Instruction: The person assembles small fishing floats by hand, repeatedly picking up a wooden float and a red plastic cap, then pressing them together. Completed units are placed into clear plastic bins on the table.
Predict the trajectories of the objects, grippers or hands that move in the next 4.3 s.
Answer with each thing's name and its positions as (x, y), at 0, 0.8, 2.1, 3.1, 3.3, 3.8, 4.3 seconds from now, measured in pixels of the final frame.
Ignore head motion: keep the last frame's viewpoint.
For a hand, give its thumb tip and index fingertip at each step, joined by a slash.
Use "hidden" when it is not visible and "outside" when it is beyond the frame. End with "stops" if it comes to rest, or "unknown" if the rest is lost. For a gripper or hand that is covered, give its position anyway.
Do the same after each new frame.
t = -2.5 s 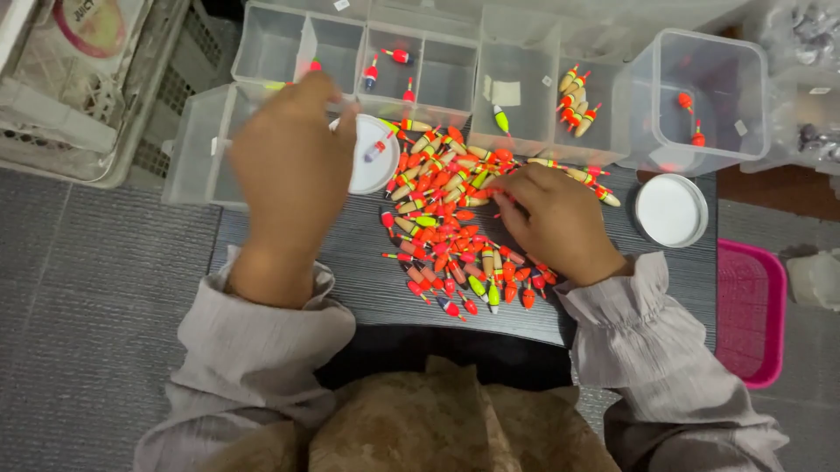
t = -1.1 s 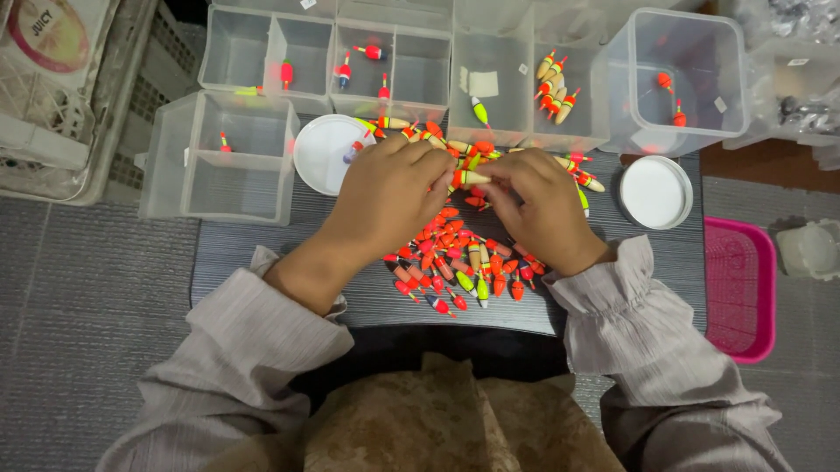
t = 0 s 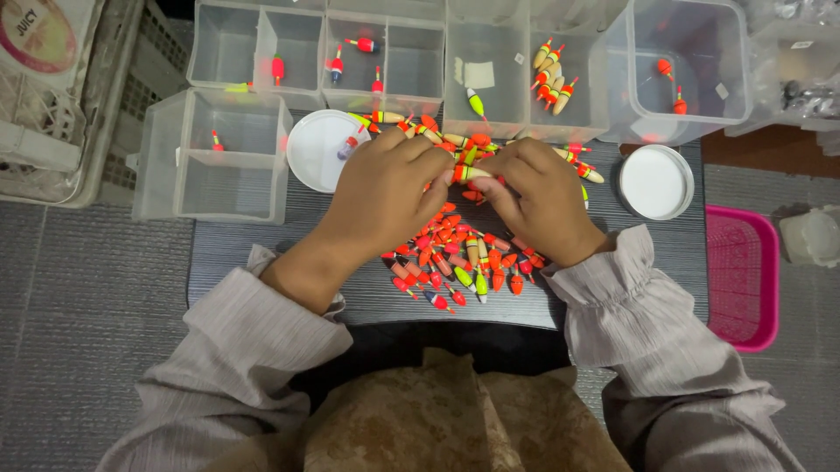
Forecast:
left hand: (444, 173)/(444, 171) (444, 174)/(444, 172) (443, 171)/(447, 154) (465, 188)/(459, 171) stops
right hand: (474, 177)/(474, 163) (473, 182)/(481, 150) (493, 211)/(494, 200) (481, 188)/(478, 182) stops

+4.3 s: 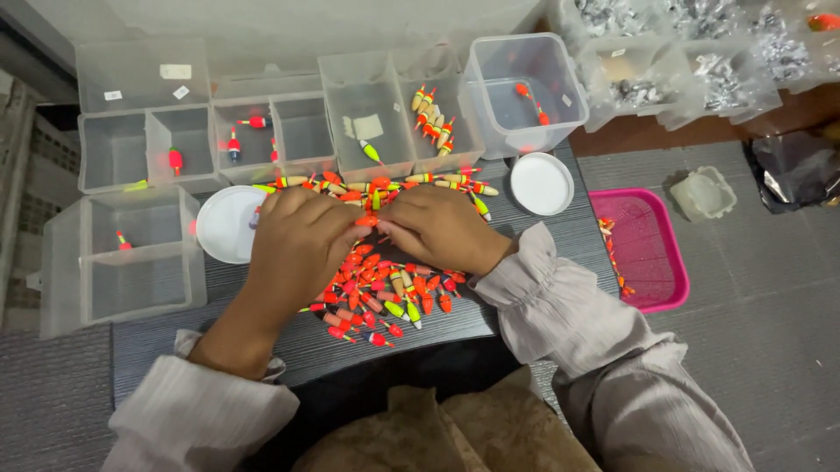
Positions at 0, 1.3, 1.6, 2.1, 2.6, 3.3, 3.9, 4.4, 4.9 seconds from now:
small orange float: (366, 222) (361, 221) (362, 220) (503, 126) (511, 125) stops
right hand: (382, 227)/(376, 219) (382, 225)/(376, 218) (385, 225)/(379, 216) (434, 207)/(428, 191) (392, 237)/(386, 219) (376, 229)/(374, 205) (378, 225)/(376, 206) (378, 226)/(375, 203) (375, 228)/(376, 210)

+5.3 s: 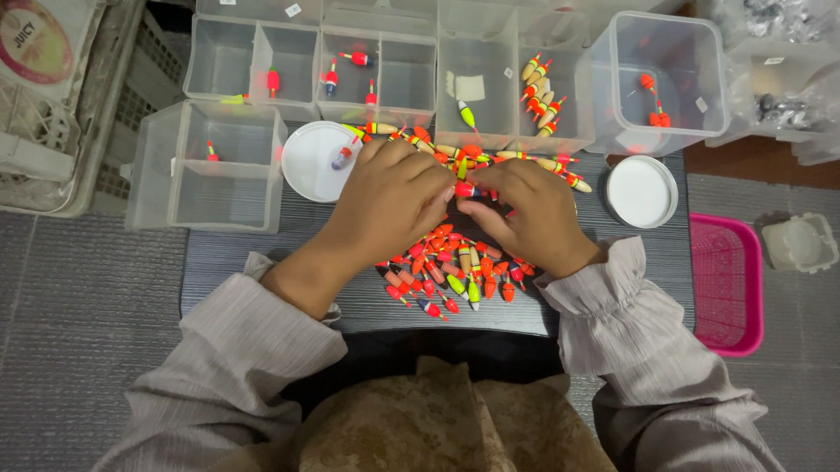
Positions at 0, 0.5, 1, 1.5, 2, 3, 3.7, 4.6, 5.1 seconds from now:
red and navy float: (467, 190) (467, 190) (348, 84) stops
left hand: (446, 191)/(445, 186) (446, 190)/(446, 184) (336, 105)/(330, 66) (431, 161)/(433, 133) (453, 191)/(446, 174) (454, 185)/(449, 168) stops
right hand: (463, 202)/(469, 172) (468, 198)/(471, 177) (473, 190)/(467, 178) stops

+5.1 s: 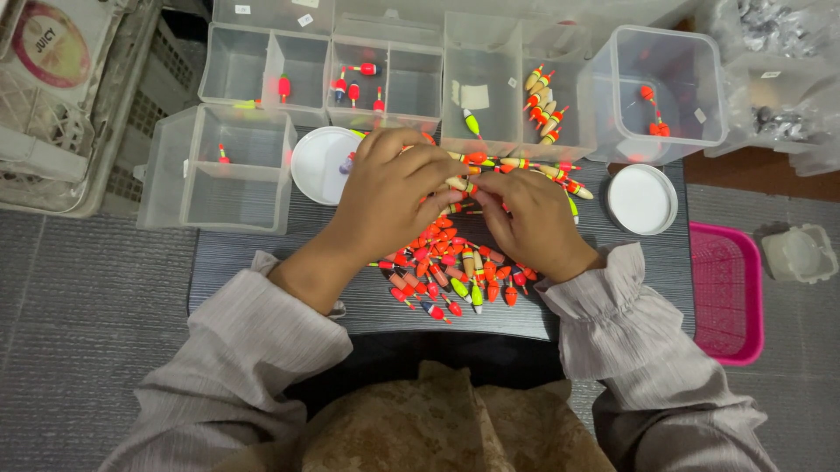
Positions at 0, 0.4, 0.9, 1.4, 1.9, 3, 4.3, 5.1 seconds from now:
wooden float with red cap: (461, 185) (459, 184) (510, 140) (540, 132) stops
left hand: (462, 192)/(460, 170) (464, 193)/(463, 164) (460, 188)/(462, 158) (457, 188)/(461, 166) (453, 190)/(451, 176) (440, 185)/(438, 180) stops
right hand: (480, 194)/(476, 179) (480, 195)/(478, 181) (521, 160)/(524, 150) (483, 201)/(483, 184) (476, 190)/(476, 174) (470, 193)/(473, 168) stops

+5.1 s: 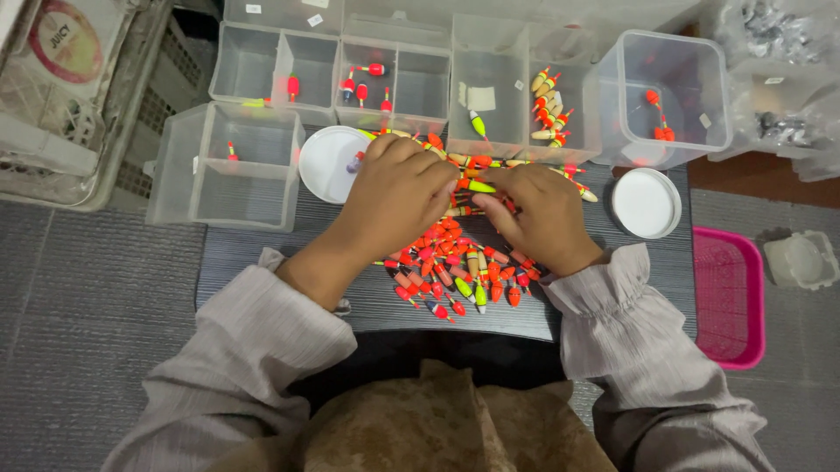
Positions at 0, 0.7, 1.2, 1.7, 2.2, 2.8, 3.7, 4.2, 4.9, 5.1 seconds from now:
neon yellow float with red cap: (478, 186) (241, 47) (272, 62) stops
wooden float with red cap: hidden (443, 204) (456, 203) (459, 184) stops
left hand: (448, 183)/(446, 179) (246, 87)/(246, 81) (429, 153)/(422, 129) (455, 186)/(445, 176) (459, 185)/(453, 169) (458, 181)/(449, 173) (464, 186)/(456, 165) stops
right hand: (477, 195)/(483, 173) (463, 207)/(473, 189) (467, 209)/(471, 192) (475, 192)/(475, 179) (482, 194)/(481, 182) stops

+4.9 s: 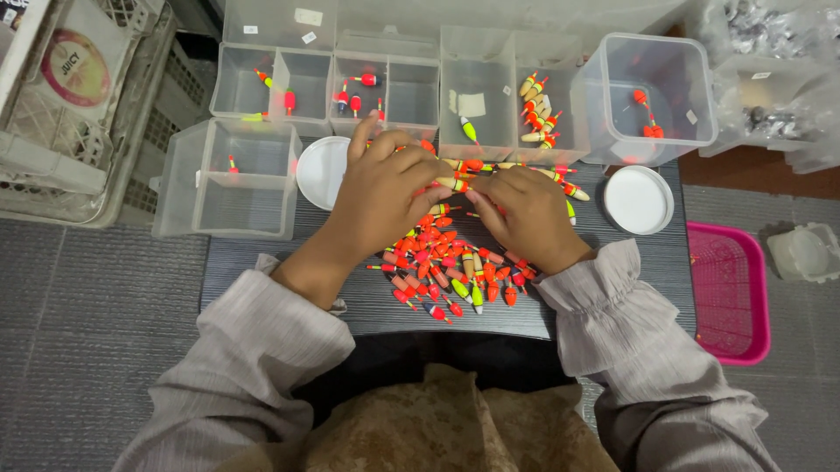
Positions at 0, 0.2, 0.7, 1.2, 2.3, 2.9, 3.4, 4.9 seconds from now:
wooden float with red cap: (453, 184) (452, 184) (453, 185) (545, 79) stops
left hand: (453, 188)/(447, 173) (450, 187)/(446, 174) (455, 187)/(446, 175) (447, 176)/(445, 143) (453, 185)/(441, 172) stops
right hand: (473, 195)/(469, 184) (472, 194)/(469, 184) (471, 193)/(468, 185) (510, 166)/(508, 152) (464, 190)/(463, 178) stops

